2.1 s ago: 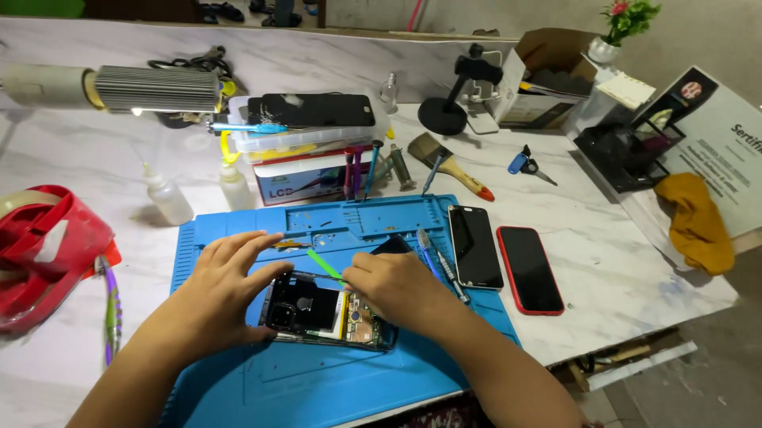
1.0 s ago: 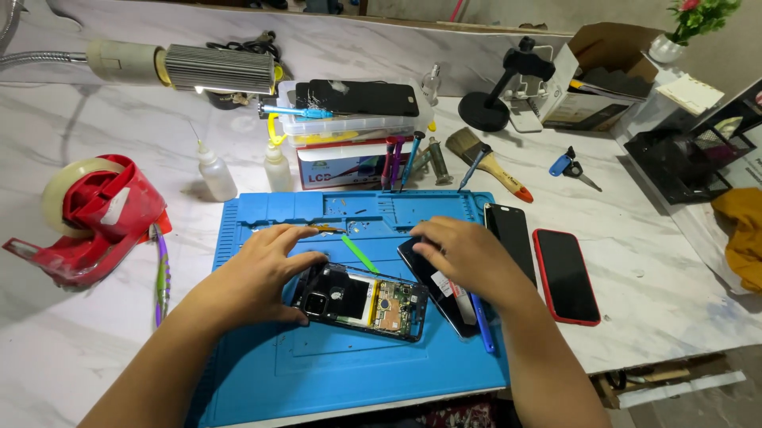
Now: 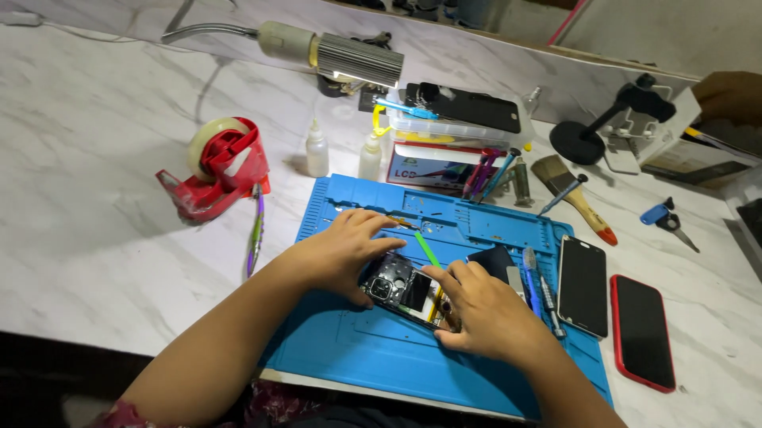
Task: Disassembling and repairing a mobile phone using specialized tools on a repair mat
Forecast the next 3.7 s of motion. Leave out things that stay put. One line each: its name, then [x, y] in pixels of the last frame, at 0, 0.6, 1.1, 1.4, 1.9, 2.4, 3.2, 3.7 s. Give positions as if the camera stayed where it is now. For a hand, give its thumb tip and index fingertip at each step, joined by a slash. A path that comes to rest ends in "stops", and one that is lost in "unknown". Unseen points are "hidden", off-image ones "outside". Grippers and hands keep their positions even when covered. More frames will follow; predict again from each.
opened phone with exposed circuit board: [411, 292] [423, 296] [417, 286] [414, 287] [411, 286] [356, 250] [377, 200] [373, 199]
left hand: [363, 309]/[404, 245] [387, 315]/[431, 260] [376, 304]/[413, 251] [375, 307]/[424, 251] [374, 307]/[419, 248] [327, 289]/[334, 228] [340, 219]/[348, 178] [339, 221]/[349, 178]
right hand: [436, 337]/[424, 269] [445, 335]/[435, 266] [432, 320]/[428, 262] [433, 322]/[425, 261] [429, 320]/[422, 262] [422, 307]/[423, 246] [442, 283]/[441, 233] [381, 349]/[359, 306]

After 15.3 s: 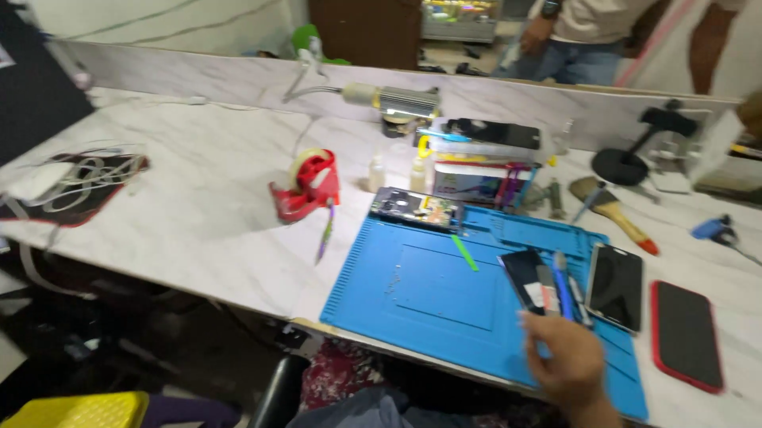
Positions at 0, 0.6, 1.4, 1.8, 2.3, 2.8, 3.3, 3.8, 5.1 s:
black phone with oval camera ring: hidden [474, 278] [543, 234] [548, 238] [525, 244] [511, 259] [501, 257] [492, 264] [436, 236]
right hand: [520, 342]/[515, 327] [491, 317]/[486, 256] [549, 236]/[559, 221] [552, 238]/[562, 223] [531, 241]/[535, 228] [513, 263]/[514, 244] [502, 274]/[513, 272] [492, 287]/[498, 282] [461, 261]/[428, 259]

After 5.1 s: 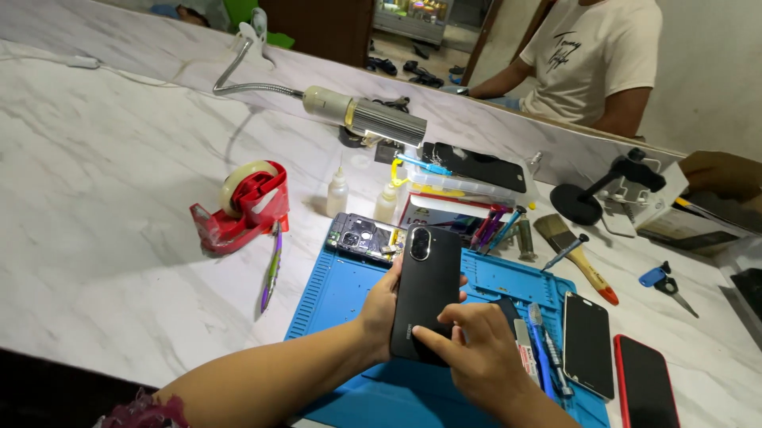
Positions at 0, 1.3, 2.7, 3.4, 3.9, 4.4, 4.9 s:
black phone with oval camera ring: [426, 294] [427, 294] [456, 340] [462, 346] [458, 344] [456, 368] [437, 368]
flat metal pry blade with red and white label: [526, 352] [511, 318] [572, 332] [583, 354] [578, 366] [608, 385] [539, 292]
left hand: [401, 252]/[460, 273] [428, 279]/[426, 271] [460, 316]/[449, 305] [468, 336]/[454, 320] [465, 335]/[451, 318] [472, 341]/[455, 328] [462, 320]/[452, 309]
right hand: [455, 328]/[419, 326] [522, 349]/[509, 304] [526, 315]/[523, 305] [528, 328]/[533, 323] [519, 331]/[522, 321] [547, 344]/[538, 343] [503, 295]/[502, 299]

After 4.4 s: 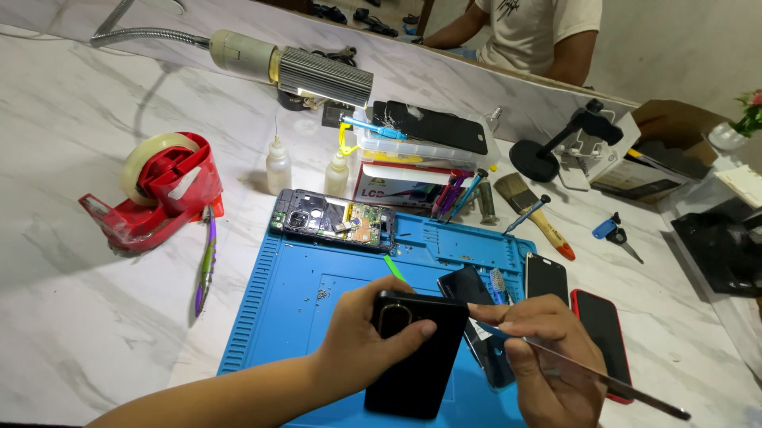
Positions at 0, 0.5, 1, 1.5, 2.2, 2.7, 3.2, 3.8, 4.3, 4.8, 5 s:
black phone with oval camera ring: [417, 355] [398, 351] [396, 342] [399, 343] [400, 344] [403, 342] [403, 349] [435, 316] [441, 313] [432, 314] [431, 316]
flat metal pry blade with red and white label: [574, 366] [500, 263] [459, 257] [462, 259] [468, 261] [477, 264] [482, 271] [492, 243] [496, 242] [505, 251] [511, 261]
gooseneck LED lamp: [293, 68] [293, 68] [293, 68] outside outside [268, 11] stops
left hand: [432, 326]/[413, 311] [422, 297]/[411, 283] [403, 256]/[391, 216] outside [220, 28]/outside [296, 394]/[305, 396] [272, 370]/[354, 333] [295, 367]/[387, 321] [339, 333]/[424, 325] [411, 388]/[428, 360] [412, 390]/[429, 364]
right hand: [511, 326]/[501, 324] [464, 268]/[462, 272] [438, 270]/[429, 283] [440, 272]/[430, 286] [445, 275]/[432, 287] [452, 279]/[440, 291] [452, 285]/[442, 296] [477, 247]/[469, 259] [479, 246]/[469, 257] [478, 255]/[468, 265] [479, 265]/[463, 273]

